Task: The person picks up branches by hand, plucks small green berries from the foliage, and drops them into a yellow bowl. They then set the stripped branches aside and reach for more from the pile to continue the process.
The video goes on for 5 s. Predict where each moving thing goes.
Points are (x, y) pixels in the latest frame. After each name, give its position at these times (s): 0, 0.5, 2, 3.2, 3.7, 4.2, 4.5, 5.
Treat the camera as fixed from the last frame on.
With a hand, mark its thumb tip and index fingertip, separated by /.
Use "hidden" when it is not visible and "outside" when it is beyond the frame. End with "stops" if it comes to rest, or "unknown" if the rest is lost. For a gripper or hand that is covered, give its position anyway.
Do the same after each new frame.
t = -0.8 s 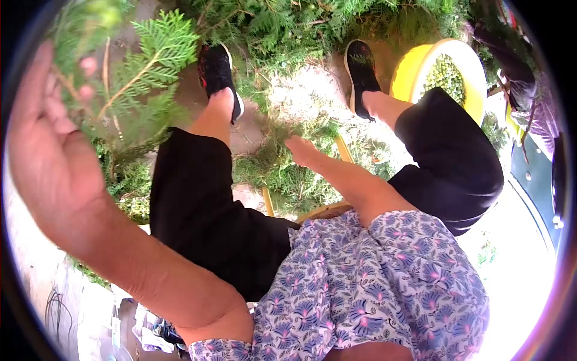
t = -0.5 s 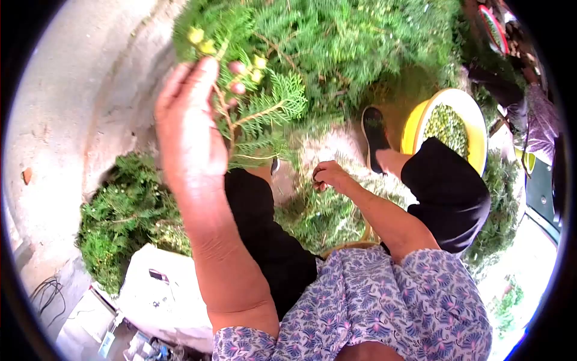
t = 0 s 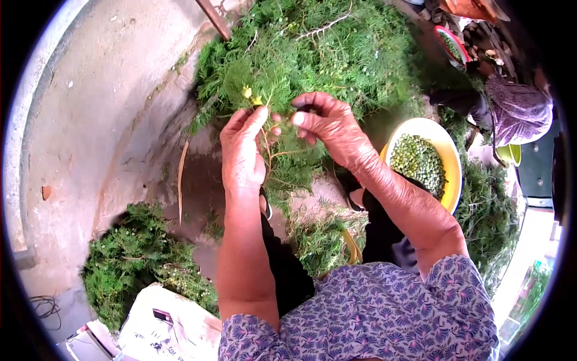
green cypress sprig: (273, 126) (289, 119) (301, 103) (321, 105) (270, 142) (262, 152) (285, 145) (439, 131)
left hand: (260, 108)/(262, 107) (288, 114)/(285, 115) (302, 103)/(301, 106) (315, 105)/(317, 119) (249, 103)/(266, 105) (242, 115)/(253, 110) (262, 110)/(275, 109) (222, 103)/(234, 103)
right hand: (295, 116)/(295, 108) (307, 99)/(302, 100) (348, 78)/(343, 78) (335, 94)/(331, 98) (443, 154)/(444, 144) (447, 151)/(453, 143) (352, 157)/(338, 145) (457, 173)/(450, 174)

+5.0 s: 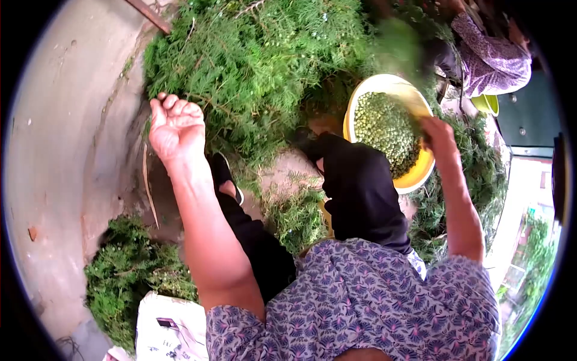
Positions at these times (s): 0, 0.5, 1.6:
left hand: (152, 100)/(161, 96) (132, 118)/(141, 115) (124, 124)/(131, 120)
right hand: (428, 125)/(420, 127) (415, 147)/(411, 145) (232, 84)/(235, 86)

